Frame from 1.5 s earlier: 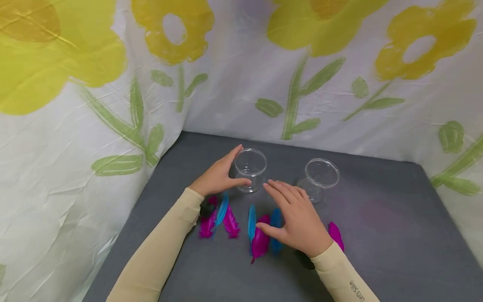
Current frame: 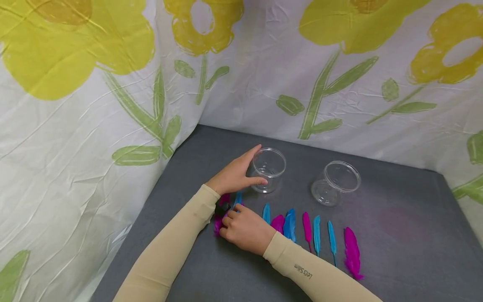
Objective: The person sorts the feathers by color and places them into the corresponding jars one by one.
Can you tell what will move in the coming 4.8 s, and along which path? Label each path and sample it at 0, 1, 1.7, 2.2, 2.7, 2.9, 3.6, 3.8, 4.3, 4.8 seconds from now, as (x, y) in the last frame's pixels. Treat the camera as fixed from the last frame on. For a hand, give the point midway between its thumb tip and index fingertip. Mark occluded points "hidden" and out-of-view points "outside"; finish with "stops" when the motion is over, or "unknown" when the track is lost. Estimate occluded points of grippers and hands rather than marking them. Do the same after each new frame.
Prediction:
small blue feather: (238, 200) (239, 200) (240, 203) (254, 205) (273, 172) (272, 169) (265, 170) (262, 173) (264, 177) (264, 177)
right hand: (224, 230) (228, 221) (235, 222) (255, 211) (278, 176) (277, 170) (266, 171) (265, 172) (270, 180) (258, 234)

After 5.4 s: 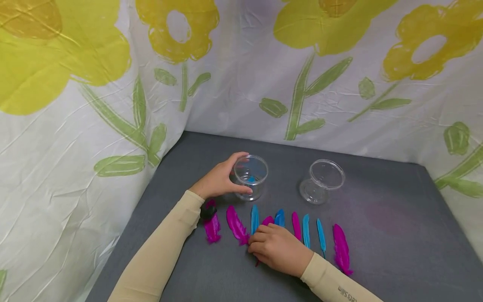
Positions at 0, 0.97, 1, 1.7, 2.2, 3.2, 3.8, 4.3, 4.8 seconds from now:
slim light blue feather: (254, 220) (257, 217) (257, 217) (259, 209) (264, 200) (258, 172) (251, 174) stops
broad magenta feather: (267, 222) (268, 222) (267, 222) (256, 245) (261, 239) stops
right hand: (246, 252) (249, 252) (249, 252) (249, 239) (256, 220) (259, 174) (252, 172) (249, 170) (248, 169)

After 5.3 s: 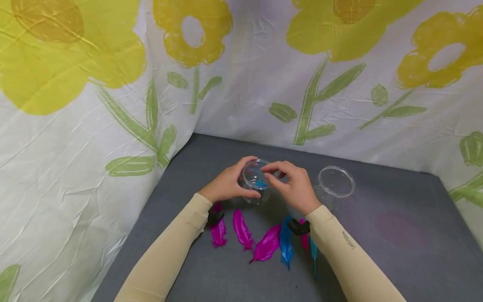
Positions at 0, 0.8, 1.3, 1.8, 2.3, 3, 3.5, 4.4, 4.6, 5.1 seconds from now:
broad dark blue feather: (287, 242) (287, 242) (287, 242) (287, 242) (292, 234) (294, 236) (297, 222) (286, 194) (280, 183) (270, 171)
right hand: (260, 174) (280, 231) (282, 258) (282, 264) (282, 264) (282, 263) (282, 244) (280, 203) (276, 193) (269, 171)

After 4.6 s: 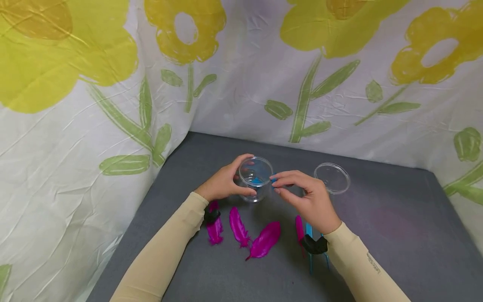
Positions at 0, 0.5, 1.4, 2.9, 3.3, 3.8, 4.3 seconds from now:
broad dark blue feather: (274, 180) (264, 169) (254, 169) (253, 179) stops
right hand: (271, 190) (264, 169) (253, 167) (251, 171) (261, 180) (280, 206) (300, 240)

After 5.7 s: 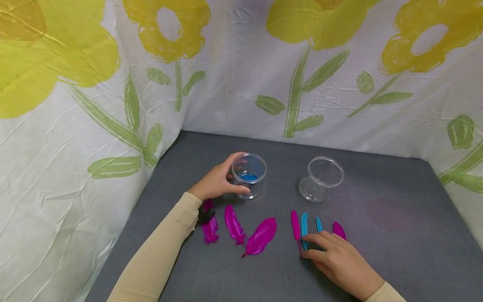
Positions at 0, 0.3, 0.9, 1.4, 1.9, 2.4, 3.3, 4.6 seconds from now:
long light blue feather: (304, 228) (304, 228) (306, 227) (309, 226) (316, 224) (304, 216) (272, 199) (246, 174)
right hand: (300, 255) (297, 254) (301, 253) (302, 254) (301, 248) (296, 239) (269, 215) (247, 171)

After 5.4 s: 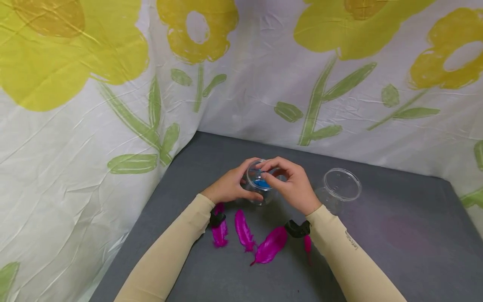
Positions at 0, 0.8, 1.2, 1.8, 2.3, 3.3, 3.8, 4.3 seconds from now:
right hand: (258, 175) (261, 173) (272, 179) (304, 214) (331, 251) (326, 267) (327, 270) (330, 268)

